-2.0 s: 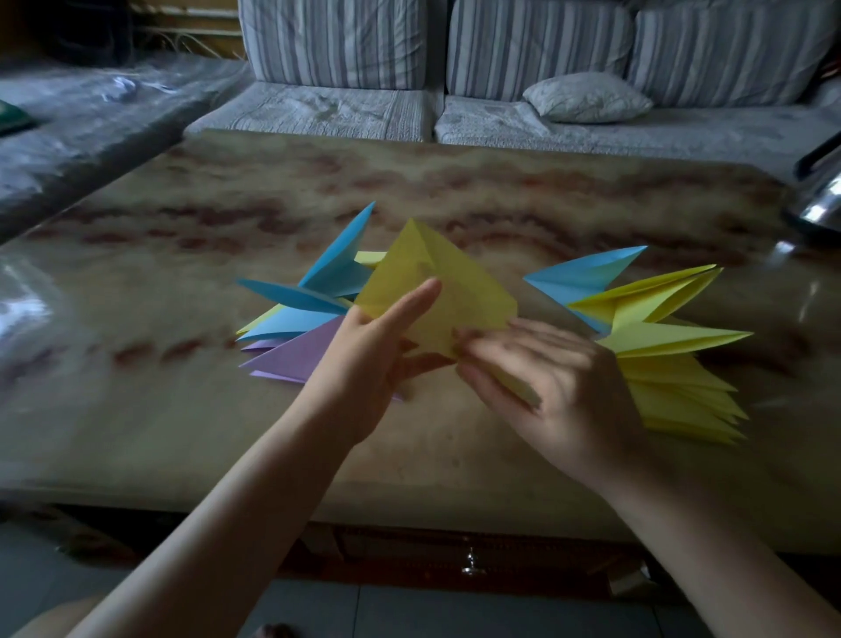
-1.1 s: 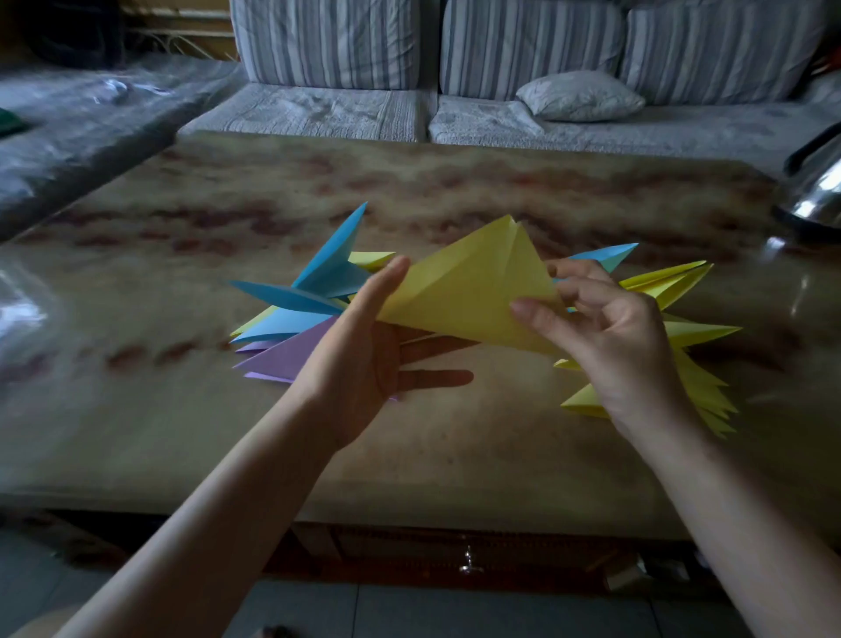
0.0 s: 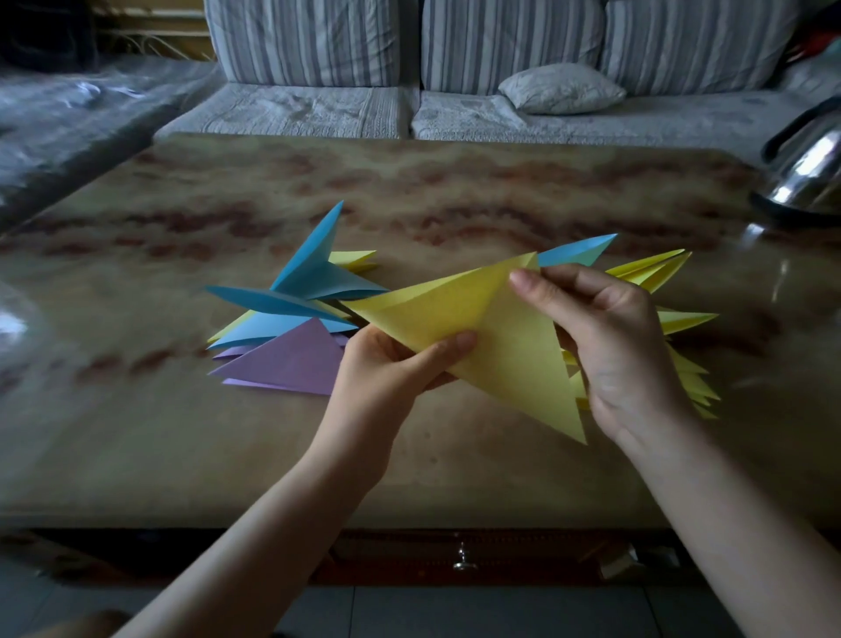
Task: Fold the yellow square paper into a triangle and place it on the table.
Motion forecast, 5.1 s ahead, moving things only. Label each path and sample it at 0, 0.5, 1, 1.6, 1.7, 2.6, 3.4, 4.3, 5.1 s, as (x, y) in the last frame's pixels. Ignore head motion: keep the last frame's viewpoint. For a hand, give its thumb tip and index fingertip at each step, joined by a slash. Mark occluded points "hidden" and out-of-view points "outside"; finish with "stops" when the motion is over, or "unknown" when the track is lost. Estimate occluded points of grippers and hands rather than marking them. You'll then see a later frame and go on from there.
yellow square paper: (489, 332) (485, 340) (484, 339) (493, 331) (496, 333) (488, 312) (483, 303) (457, 284) (380, 235)
left hand: (469, 337)/(466, 320) (464, 330)/(464, 311) (464, 330)/(468, 313) (483, 353)/(478, 335) (485, 353)/(479, 335) (468, 342)/(470, 340) (465, 338)/(464, 325) (435, 316)/(433, 304) (364, 267)/(367, 278)
right hand: (516, 279)/(514, 277) (510, 283)/(511, 278) (513, 287)/(508, 283) (517, 277)/(517, 280) (519, 275)/(519, 280) (518, 271)/(505, 289) (466, 361)/(461, 357) (471, 370)/(464, 367) (512, 367)/(505, 365)

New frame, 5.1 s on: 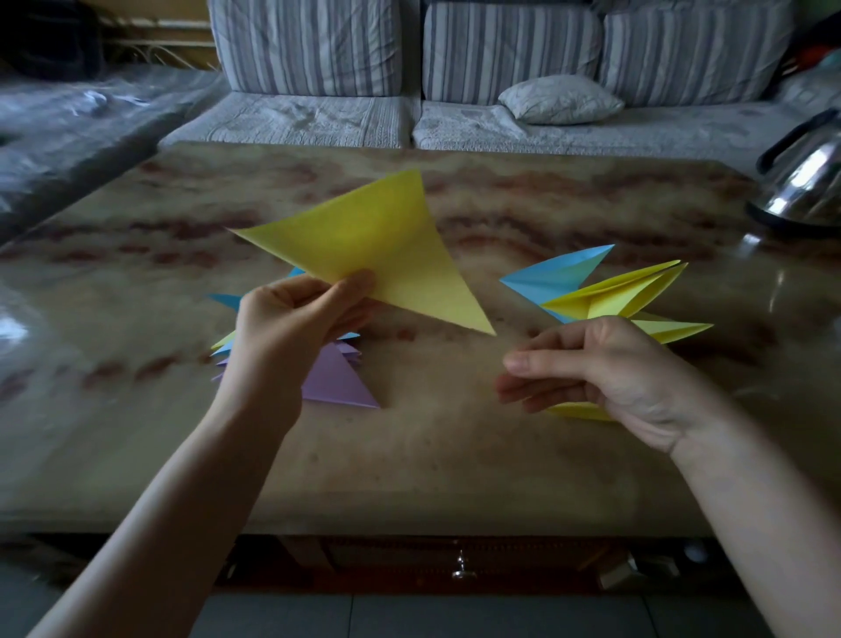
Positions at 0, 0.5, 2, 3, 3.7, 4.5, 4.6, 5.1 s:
yellow square paper: (384, 246) (465, 298) (468, 299) (477, 301) (486, 333) (476, 309) (472, 317) (466, 328)
left hand: (367, 278)/(370, 288) (443, 328)/(443, 320) (358, 266)/(376, 257) (436, 315)/(439, 305) (446, 335)/(454, 314) (426, 284)/(456, 284) (439, 292)/(448, 274) (435, 300)/(438, 276)
right hand: (512, 376)/(504, 374) (474, 346)/(463, 337) (464, 351)/(463, 343) (471, 349)/(468, 338) (519, 358)/(485, 332) (497, 320)/(512, 299) (489, 323)/(508, 304) (493, 317)/(495, 308)

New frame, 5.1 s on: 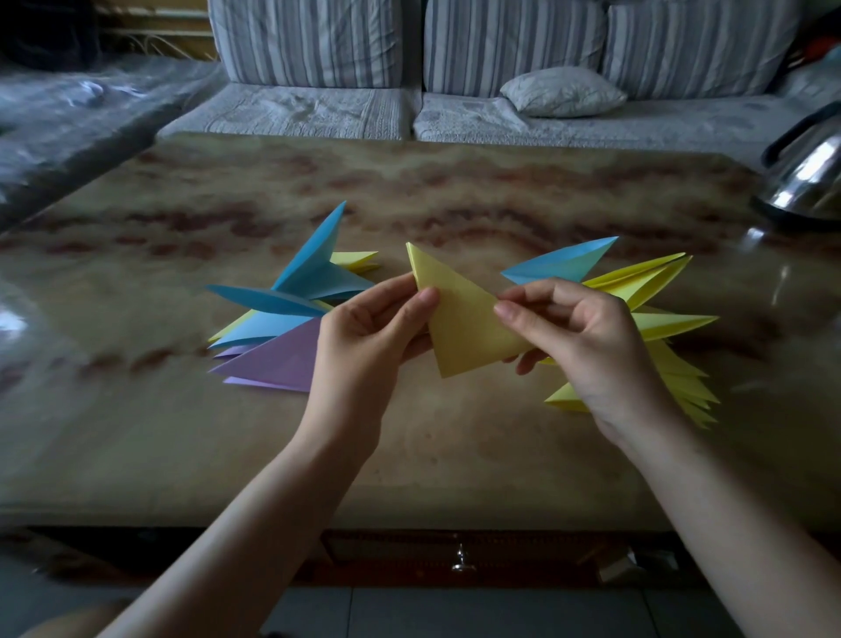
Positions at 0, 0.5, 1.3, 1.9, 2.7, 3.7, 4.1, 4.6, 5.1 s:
yellow square paper: (467, 320) (469, 322) (468, 319) (477, 287) (481, 363) (515, 333) (521, 326) (558, 296) (468, 366)
left hand: (435, 291)/(438, 267) (436, 295)/(443, 270) (440, 290)/(449, 272) (419, 297)/(427, 291) (477, 314)/(479, 307) (453, 331)/(458, 326) (434, 330)/(446, 336) (396, 318)/(402, 326) (476, 322)/(473, 309)
right hand: (494, 309)/(497, 299) (495, 308)/(496, 304) (496, 307)/(495, 306) (493, 310)/(491, 309) (485, 303)/(483, 307) (512, 274)/(517, 273) (523, 265)/(527, 268) (567, 239)/(571, 244) (460, 308)/(460, 314)

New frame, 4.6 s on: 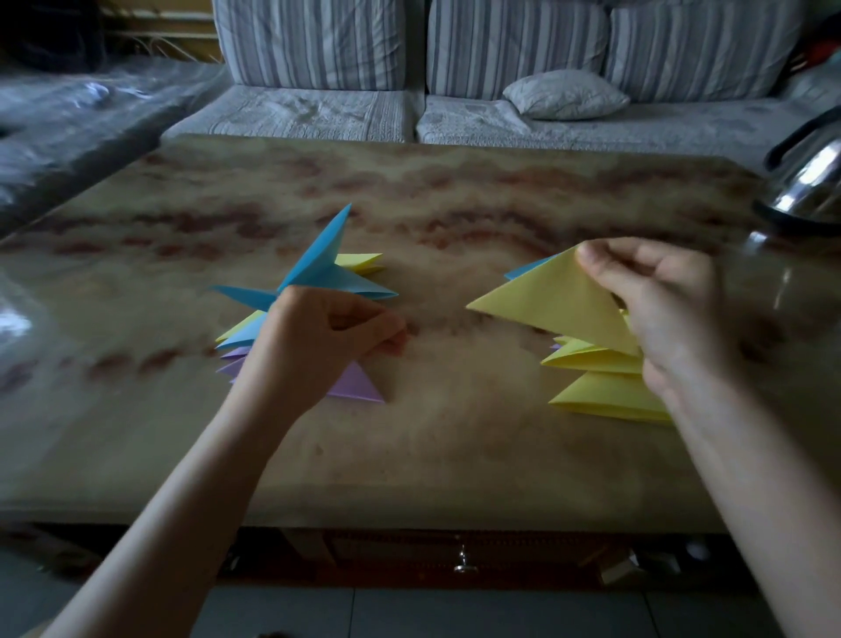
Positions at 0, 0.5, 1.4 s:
yellow square paper: (562, 299) (473, 368) (421, 342)
left hand: (402, 320)/(409, 328) (482, 325)/(479, 312) (416, 300)/(414, 290)
right hand: (571, 243)/(576, 247) (465, 311)/(466, 316) (514, 333)/(509, 331)

